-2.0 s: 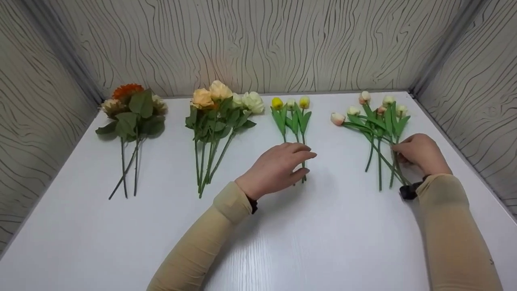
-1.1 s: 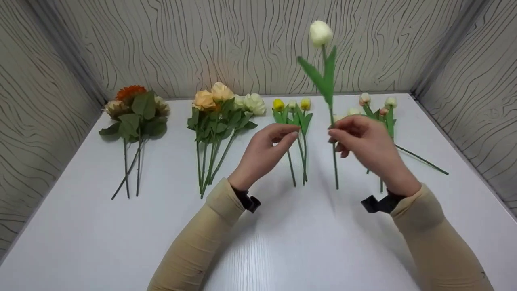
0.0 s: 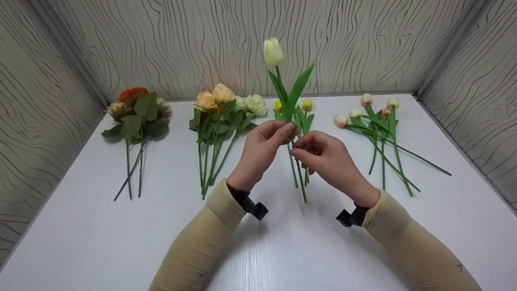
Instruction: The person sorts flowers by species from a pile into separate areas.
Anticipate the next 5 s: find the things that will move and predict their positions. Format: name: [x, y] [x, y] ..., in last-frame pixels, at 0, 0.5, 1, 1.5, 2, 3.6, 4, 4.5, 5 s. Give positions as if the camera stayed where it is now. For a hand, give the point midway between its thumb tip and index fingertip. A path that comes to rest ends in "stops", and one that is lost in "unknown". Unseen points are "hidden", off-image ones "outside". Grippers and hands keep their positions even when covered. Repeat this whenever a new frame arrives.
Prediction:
white tulip: [289, 118] [295, 116] [320, 126] [312, 135] stops
white tulip: [394, 139] [394, 139] [394, 139] [394, 139] [394, 139] [408, 125] [314, 114] [282, 116] [283, 107]
left hand: [300, 135] [298, 131] [296, 128] [298, 131] [301, 134] [314, 164] [308, 142] [295, 132] [293, 133]
right hand: [299, 157] [303, 152] [323, 146] [316, 152] [321, 150] [406, 150] [327, 150] [294, 164] [291, 172]

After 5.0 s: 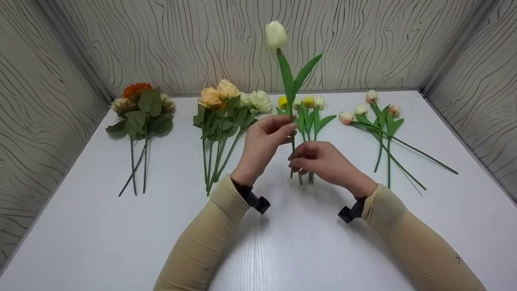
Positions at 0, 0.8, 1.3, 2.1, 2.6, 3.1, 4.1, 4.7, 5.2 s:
white tulip: [291, 103] [298, 127] [297, 127] [297, 122] stops
pink and white tulip: [389, 136] [389, 136] [389, 136] [389, 136] [398, 134] [393, 135] [297, 122] [295, 121] [300, 120]
left hand: [300, 129] [303, 140] [303, 141] [311, 140] [328, 167] [327, 172] [311, 134] stops
right hand: [296, 169] [375, 126] [379, 123] [399, 122] [425, 155] [423, 161] [321, 161] [313, 167] [313, 169]

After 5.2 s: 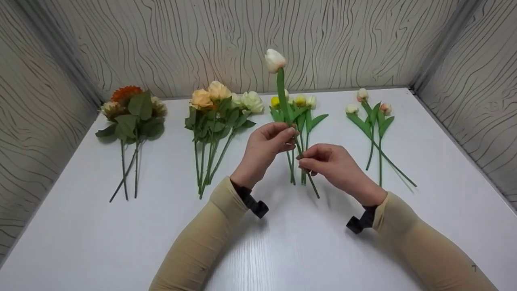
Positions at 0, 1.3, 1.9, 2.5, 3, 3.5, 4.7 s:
pink and white tulip: [288, 121] [297, 131] stops
pink and white tulip: [380, 140] [380, 140] [380, 140] [381, 141] [389, 120] [333, 102] [327, 106]
left hand: [300, 137] [306, 156] [317, 167] [325, 176] [324, 171] [321, 163] [318, 167]
right hand: [305, 169] [305, 151] [353, 138] [387, 156] [390, 133] [333, 128] [330, 124]

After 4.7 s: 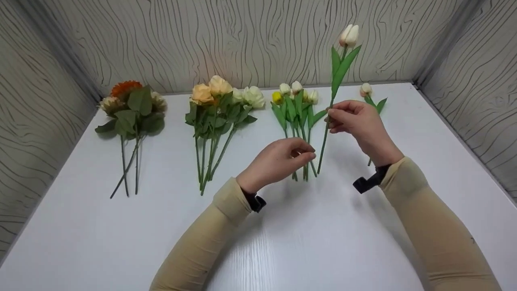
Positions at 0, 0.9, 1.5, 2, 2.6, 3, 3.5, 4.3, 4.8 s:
pink and white tulip: [332, 100] [309, 125] [311, 120] stops
pink and white tulip: [376, 111] [376, 111] [376, 111] [378, 120] [384, 113] [330, 109] [294, 119] [283, 117] [292, 117]
left hand: [320, 163] [313, 152] [322, 164] [328, 174] [326, 170] [312, 144] [300, 134] [288, 128] [295, 123]
right hand: [333, 120] [319, 137] [363, 125] [384, 135] [386, 128] [333, 133] [303, 154] [298, 171] [351, 133]

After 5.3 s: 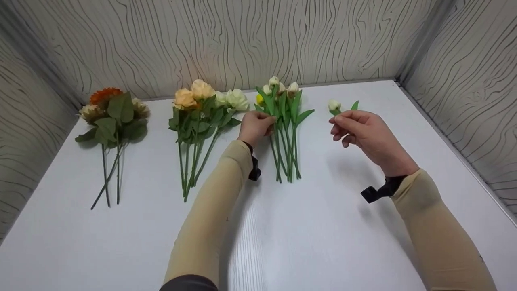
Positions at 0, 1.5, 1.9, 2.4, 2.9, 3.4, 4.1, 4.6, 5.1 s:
white tulip: [338, 112] [338, 112] [338, 112] [358, 134] [358, 133] [332, 97] [272, 99] [287, 105] [305, 102]
left hand: [281, 126] [281, 129] [277, 127] [315, 165] [312, 166] [298, 145] [295, 138] [303, 150] [307, 161]
right hand: [338, 130] [339, 130] [355, 122] [382, 162] [390, 166] [355, 138] [297, 151] [310, 130] [307, 120]

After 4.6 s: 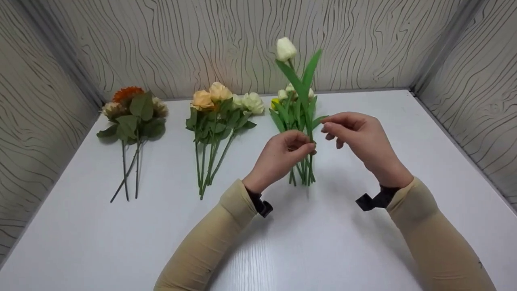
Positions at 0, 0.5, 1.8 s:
white tulip: [306, 109] [323, 107] hidden
left hand: [320, 154] [323, 165] unknown

